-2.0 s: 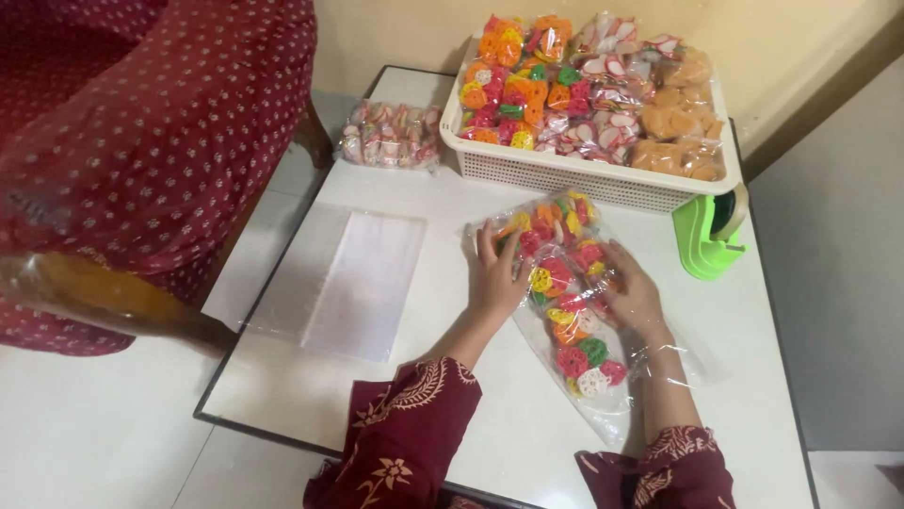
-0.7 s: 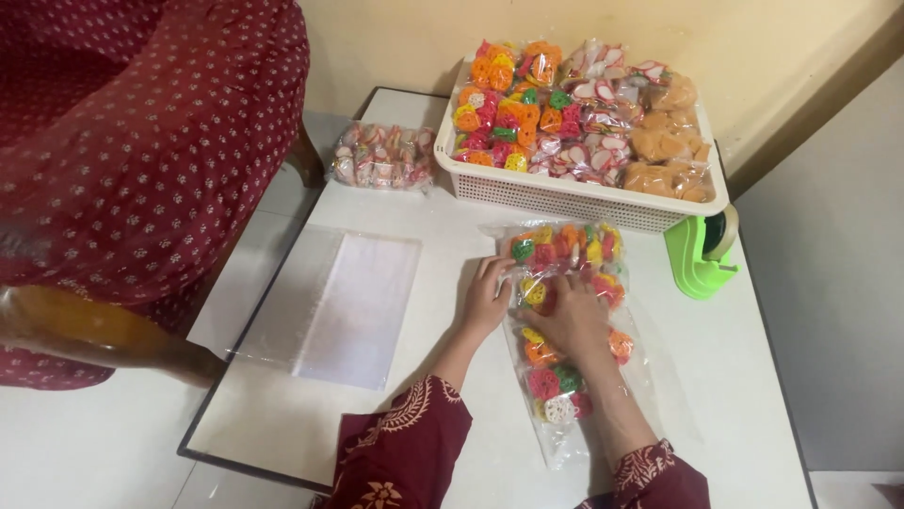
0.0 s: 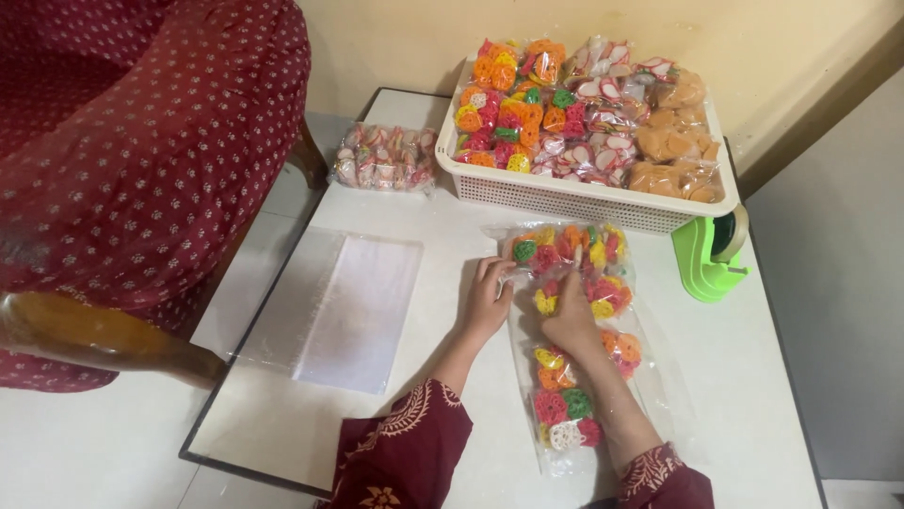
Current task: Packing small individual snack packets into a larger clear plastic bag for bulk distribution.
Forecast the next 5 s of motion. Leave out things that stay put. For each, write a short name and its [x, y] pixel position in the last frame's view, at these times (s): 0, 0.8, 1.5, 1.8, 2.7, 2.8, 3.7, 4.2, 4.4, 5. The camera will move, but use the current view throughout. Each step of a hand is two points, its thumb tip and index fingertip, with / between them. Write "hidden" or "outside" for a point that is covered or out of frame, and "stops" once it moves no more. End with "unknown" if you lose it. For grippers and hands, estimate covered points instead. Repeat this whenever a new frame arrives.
small packet of red and yellow crackers: [548, 296] [543, 294] [533, 276] [537, 275] [534, 268] [534, 270] [533, 270] hidden hidden hidden
small packet of orange, red and yellow crackers: [609, 296] [609, 296] [609, 296] [609, 296] [616, 291] [613, 295] [555, 286] [557, 278] [556, 274] [555, 269]
left hand: [509, 281]/[515, 265] [540, 271]/[539, 250] [546, 274]/[533, 240] [540, 280]/[549, 257] [533, 279]/[543, 264] [534, 278]/[544, 262] [535, 278]/[544, 263] [535, 276]/[546, 261] [535, 276]/[546, 262] [548, 279]/[562, 268]
right hand: [531, 320]/[548, 282] [536, 326]/[544, 268] [528, 313]/[534, 263] [527, 305]/[537, 261] [558, 311]/[574, 276] [556, 317]/[572, 281] [552, 319]/[566, 264] [545, 308]/[564, 270] [548, 301]/[566, 262] [548, 297]/[567, 272]

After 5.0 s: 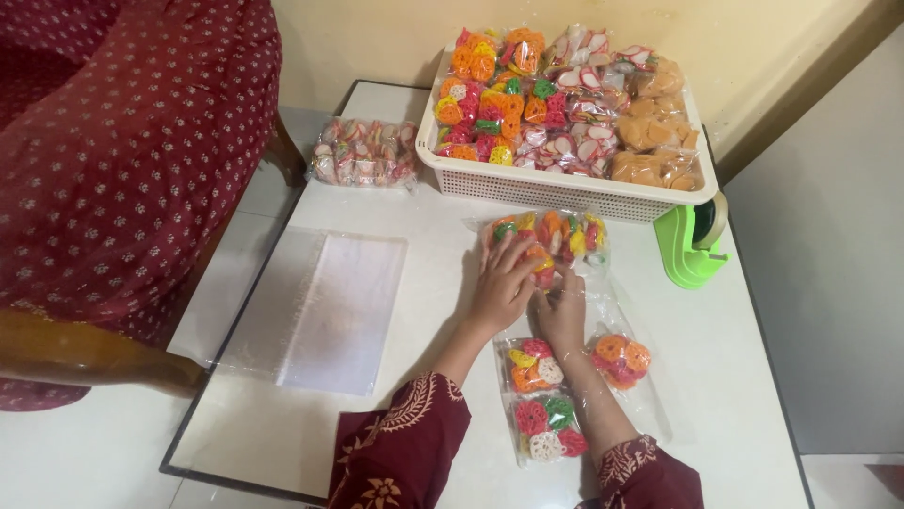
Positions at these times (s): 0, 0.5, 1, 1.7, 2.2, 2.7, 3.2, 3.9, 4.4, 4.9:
small packet of orange, white, yellow and red crackers: [533, 365] [533, 365] [533, 365] [531, 365] [556, 308] [564, 280] [566, 267] [568, 258] [571, 260] hidden
left hand: [532, 274]/[546, 262] [547, 292]/[557, 279] [547, 290]/[554, 282] [545, 290]/[547, 286] [545, 288]/[550, 283] [544, 287]/[549, 282] [547, 287]/[557, 282] [584, 287]/[589, 281] stops
right hand: [534, 292]/[551, 265] [541, 290]/[552, 263] [541, 292]/[551, 281] [521, 362]/[529, 333] [542, 327]/[565, 303] [552, 294]/[578, 278] [552, 304]/[579, 260] [559, 291]/[563, 301] [550, 298]/[560, 283] [568, 329]/[569, 306]

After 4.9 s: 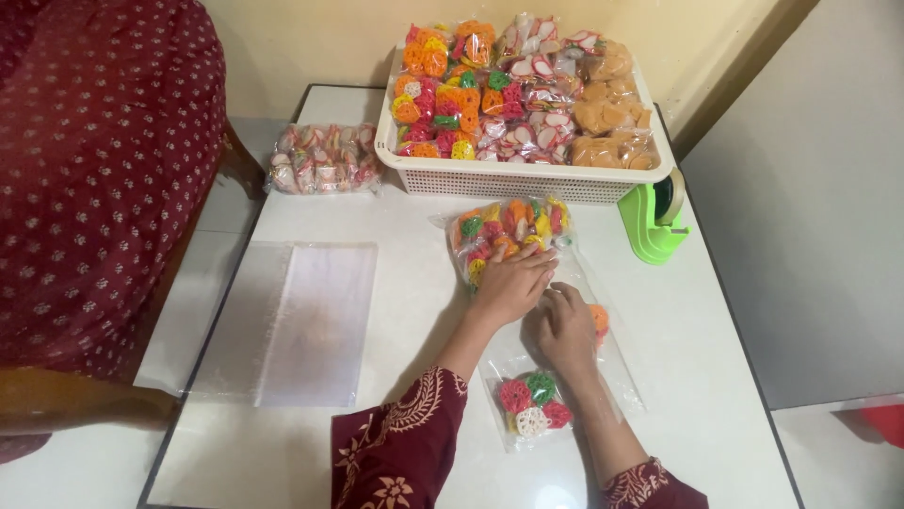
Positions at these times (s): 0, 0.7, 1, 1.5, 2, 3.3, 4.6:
small packet of orange and pink crackers: [595, 324] [564, 312] [560, 284] [572, 275] [563, 263] [564, 260] hidden
right hand: [544, 316]/[543, 293] [573, 326]/[559, 323] [557, 323]/[558, 292] [561, 296]/[578, 275] [553, 283]/[571, 247] [550, 272]/[562, 251] [521, 323]/[540, 307]

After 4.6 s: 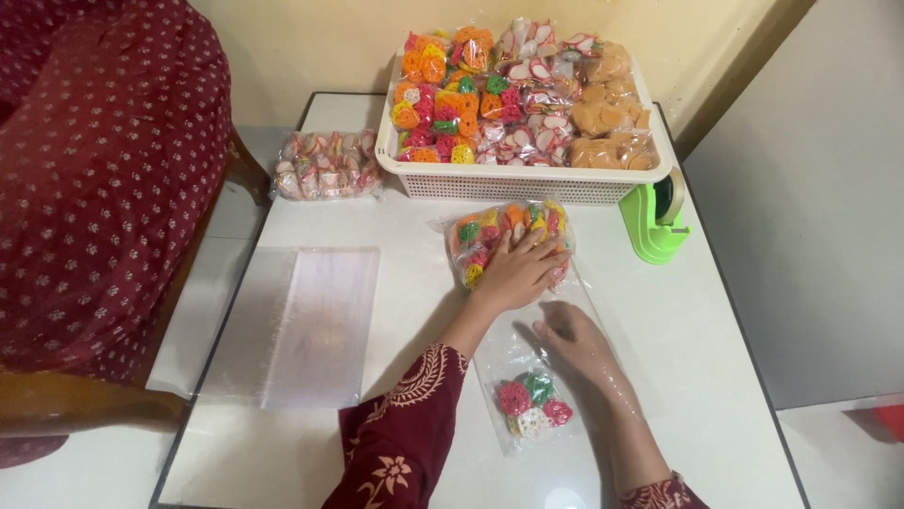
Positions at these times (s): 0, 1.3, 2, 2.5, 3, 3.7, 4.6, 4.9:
small packet of red, green and white crackers: [533, 404] [574, 317] [584, 319] [575, 305] [583, 288] [574, 274] [579, 270] [579, 266]
left hand: [560, 269]/[568, 259] [557, 271]/[569, 259] [559, 272]/[569, 260] [562, 273]/[569, 261] [564, 276]/[575, 260] [565, 286]/[576, 269] [574, 275]/[576, 259] [573, 255]/[566, 253]
right hand: [522, 324]/[541, 307] [587, 309]/[578, 314] [577, 325]/[602, 327] [573, 331]/[588, 325] [580, 310]/[595, 308] [572, 292]/[574, 299] [573, 282]/[590, 277] [570, 284]/[584, 276]

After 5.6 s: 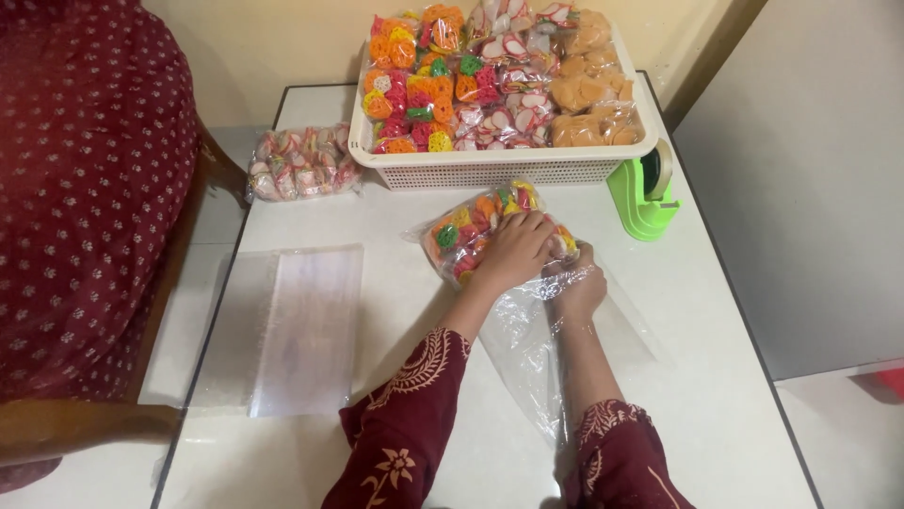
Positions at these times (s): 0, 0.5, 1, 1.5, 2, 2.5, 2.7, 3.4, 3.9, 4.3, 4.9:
small packet of red and yellow crackers: [465, 267] [465, 267] [465, 267] [465, 267] [465, 267] [462, 289] [462, 287] [465, 279] [473, 270] hidden hidden
left hand: [551, 242]/[550, 238] [547, 242]/[547, 237] [557, 250]/[571, 239] [557, 256]/[569, 243] [560, 257]/[572, 248] [443, 262]/[429, 238] [440, 265]/[422, 241] [471, 269]/[464, 240] [486, 263]/[489, 242] [497, 254]/[503, 246] [521, 264]/[529, 248]
right hand: [545, 257]/[569, 247] [560, 256]/[570, 241] [553, 244]/[552, 253] [554, 253]/[554, 250] [554, 259]/[553, 253] [485, 297]/[489, 289] [472, 305]/[482, 285] [496, 287]/[503, 270] [483, 284]/[485, 266] [524, 261]/[540, 249] [546, 264]/[565, 250]

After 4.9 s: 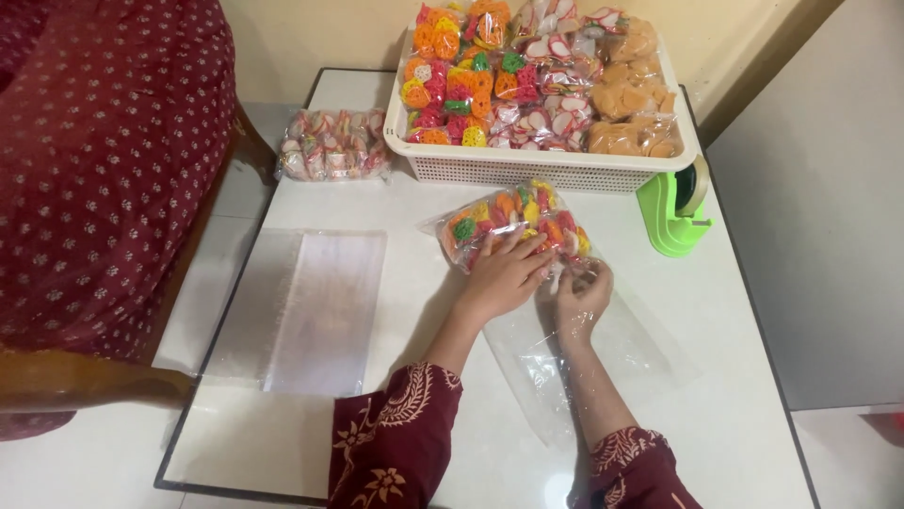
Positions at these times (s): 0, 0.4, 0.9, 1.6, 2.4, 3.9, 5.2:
large clear plastic bag: [557, 297] [557, 299] [558, 298] [559, 306] [562, 304] [515, 316] [533, 307]
small packet of red and yellow crackers: hidden hidden hidden [491, 284] [484, 269] [463, 262] [481, 252]
left hand: [546, 270]/[554, 255] [567, 254]/[569, 234] [565, 258]/[570, 237] [487, 267]/[449, 238] [493, 275]/[475, 244] [471, 281]/[449, 253] [485, 287]/[478, 296]
right hand: [569, 272]/[590, 260] [560, 280]/[581, 254] [542, 277]/[570, 238] [504, 306]/[509, 306] [502, 330]/[498, 316] [509, 321]/[506, 306] [530, 300]/[544, 284]

